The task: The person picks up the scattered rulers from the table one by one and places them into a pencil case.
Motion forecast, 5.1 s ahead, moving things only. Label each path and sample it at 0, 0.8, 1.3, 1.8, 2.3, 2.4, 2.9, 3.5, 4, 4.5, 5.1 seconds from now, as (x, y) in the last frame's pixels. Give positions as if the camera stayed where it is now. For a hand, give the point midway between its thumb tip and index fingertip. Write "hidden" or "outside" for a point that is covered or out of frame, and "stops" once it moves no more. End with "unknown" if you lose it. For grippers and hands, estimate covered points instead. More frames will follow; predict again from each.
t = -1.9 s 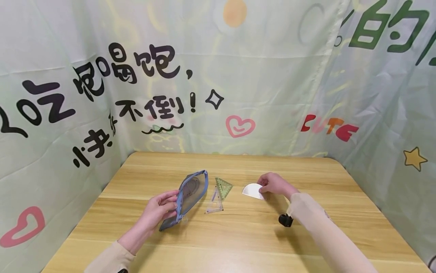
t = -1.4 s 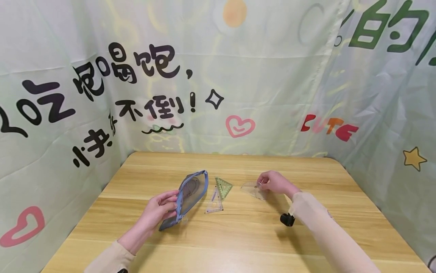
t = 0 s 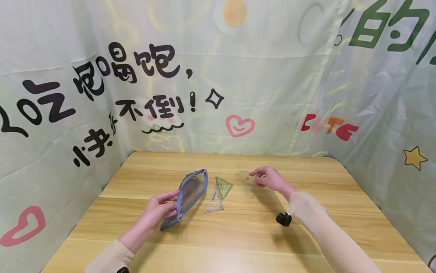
clear semicircular protractor: (245, 183) (233, 177) (229, 176) (223, 176) (216, 177) (214, 177) (209, 179) (204, 181) (200, 183) stops
right hand: (256, 178) (244, 176) (239, 175) (233, 175) (226, 176) (225, 177) (220, 177) (214, 177) (211, 179) stops

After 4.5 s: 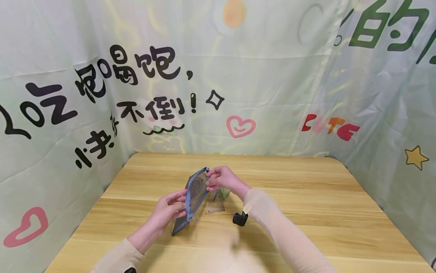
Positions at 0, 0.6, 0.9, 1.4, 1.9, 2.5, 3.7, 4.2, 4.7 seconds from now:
right hand: (210, 180) (212, 181) (213, 180) (215, 179) (217, 178) (219, 177) (225, 178) (226, 180) (227, 183)

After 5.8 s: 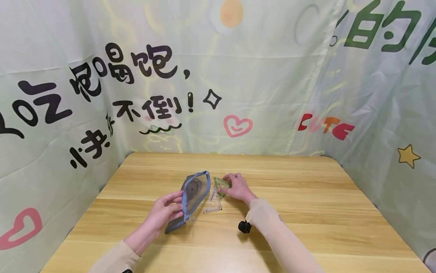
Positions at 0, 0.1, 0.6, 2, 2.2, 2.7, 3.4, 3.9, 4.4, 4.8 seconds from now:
right hand: (224, 185) (224, 186) (225, 188) (229, 190) (229, 191) (229, 190) (232, 187) (234, 185) stops

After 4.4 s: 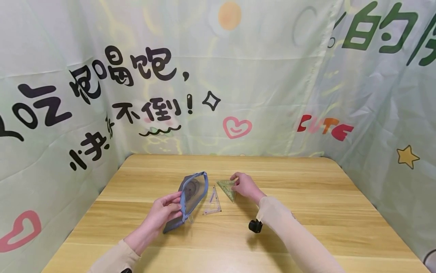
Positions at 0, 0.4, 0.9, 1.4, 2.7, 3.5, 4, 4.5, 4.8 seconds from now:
green triangle ruler: (227, 188) (226, 188) (227, 187) (226, 185) (213, 183) (201, 185) (197, 186) stops
right hand: (234, 186) (234, 185) (235, 183) (234, 181) (221, 180) (212, 181) (210, 182) stops

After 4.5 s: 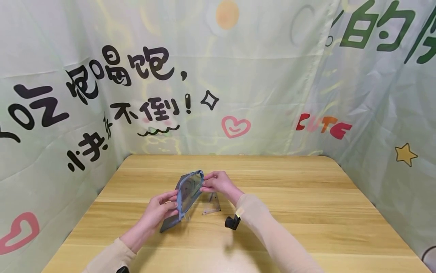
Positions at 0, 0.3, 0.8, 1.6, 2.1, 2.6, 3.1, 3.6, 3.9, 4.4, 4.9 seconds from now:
right hand: (206, 182) (206, 182) (204, 183) (205, 183) (207, 183) (210, 184) (211, 185) (213, 192) (213, 196) (214, 202) (216, 204)

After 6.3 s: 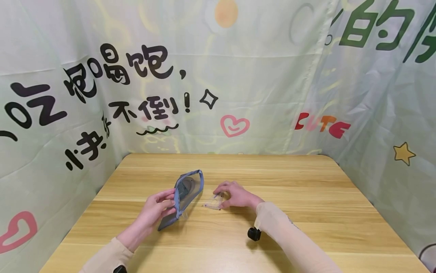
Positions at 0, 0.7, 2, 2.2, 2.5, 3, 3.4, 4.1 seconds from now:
clear purple-marked triangle ruler: (215, 202) (217, 202) (222, 200) (222, 200) (222, 199) (223, 200) (224, 198) (223, 190)
right hand: (220, 201) (224, 202) (231, 202) (231, 202) (232, 201) (232, 201) (232, 198) (230, 189)

